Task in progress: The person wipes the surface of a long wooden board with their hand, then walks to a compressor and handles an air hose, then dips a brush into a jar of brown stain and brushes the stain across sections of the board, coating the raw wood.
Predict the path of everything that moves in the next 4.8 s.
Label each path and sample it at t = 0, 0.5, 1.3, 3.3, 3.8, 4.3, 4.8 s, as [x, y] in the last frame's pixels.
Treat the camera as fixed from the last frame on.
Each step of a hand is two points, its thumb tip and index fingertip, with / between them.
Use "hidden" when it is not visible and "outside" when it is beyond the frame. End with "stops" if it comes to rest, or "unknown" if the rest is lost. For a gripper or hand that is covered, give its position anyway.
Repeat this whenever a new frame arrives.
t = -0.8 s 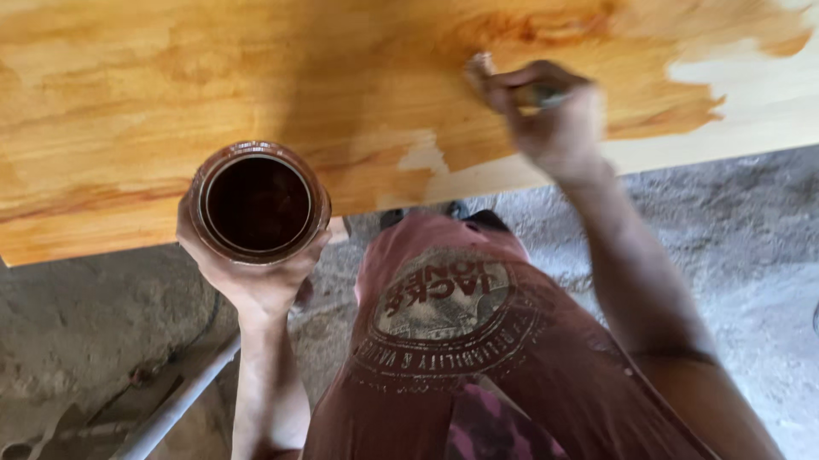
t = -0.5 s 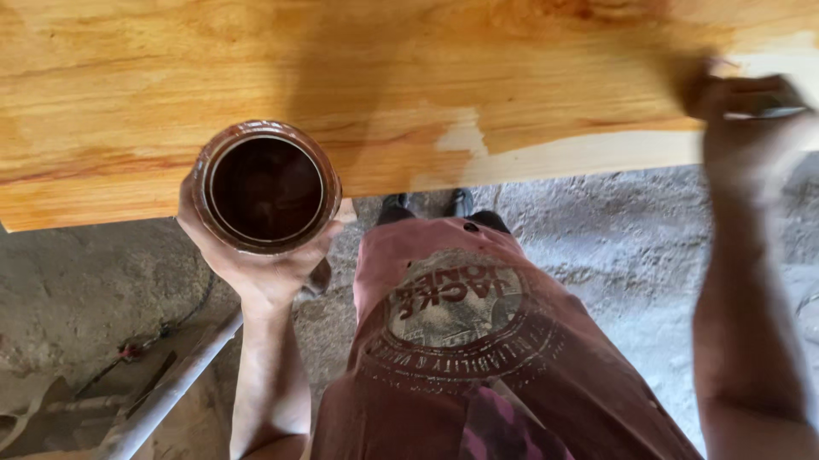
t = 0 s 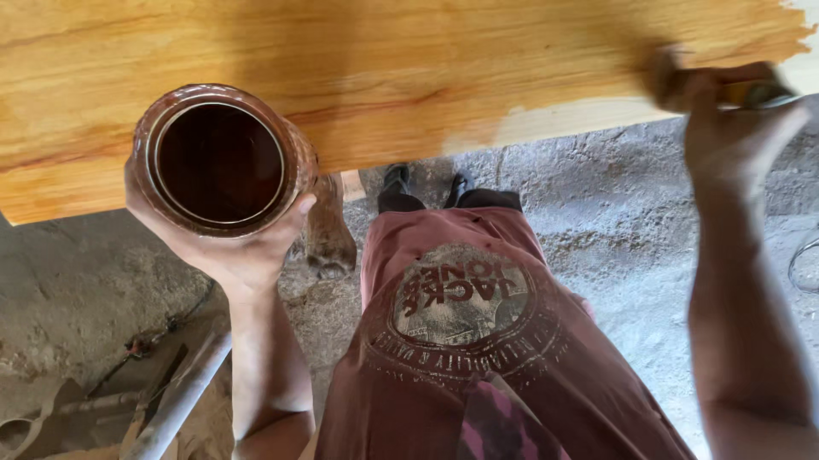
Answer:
glass jar of brown stain: [220, 164] [223, 248] [264, 275] [442, 159] [732, 95] outside outside
paintbrush with yellow handle: [719, 89] [598, 127] [690, 69] [755, 94] outside outside outside
left hand: [308, 192]/[146, 156] [301, 256]/[158, 258] [331, 286]/[202, 280] [489, 199]/[397, 141] [727, 146]/[729, 59] [810, 95]/outside outside
right hand: [684, 90]/[658, 93] [658, 130]/[587, 122] [666, 54]/[669, 72] [755, 82]/[756, 79] outside outside outside

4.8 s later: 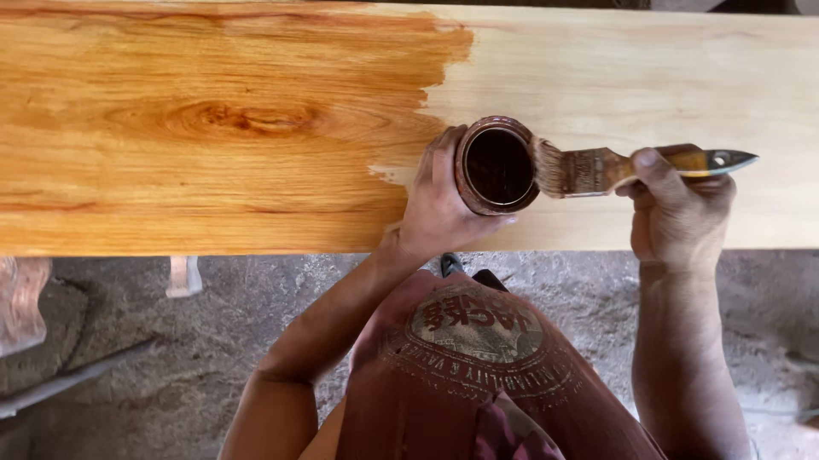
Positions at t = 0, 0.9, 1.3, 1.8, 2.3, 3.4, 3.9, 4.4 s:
glass jar of brown stain: [496, 166] [493, 185] [385, 199] [298, 224] [253, 229] [353, 185] [387, 201] [352, 253]
paintbrush with yellow handle: [630, 169] [693, 71] [436, 49] [464, 5] [693, 10] [601, 40] [531, 31] hidden
left hand: [511, 218]/[461, 130] [505, 231]/[450, 148] [423, 239]/[341, 169] [352, 252]/[243, 210] [317, 258]/[203, 222] [401, 229]/[310, 165] [438, 240]/[341, 186] [414, 278]/[300, 247]
right hand: [647, 152]/[654, 154] [687, 71]/[701, 60] [448, 60]/[451, 56] [458, 8]/[463, 8] outside [586, 42]/[593, 48] [556, 31]/[553, 31] [695, 115]/[694, 122]

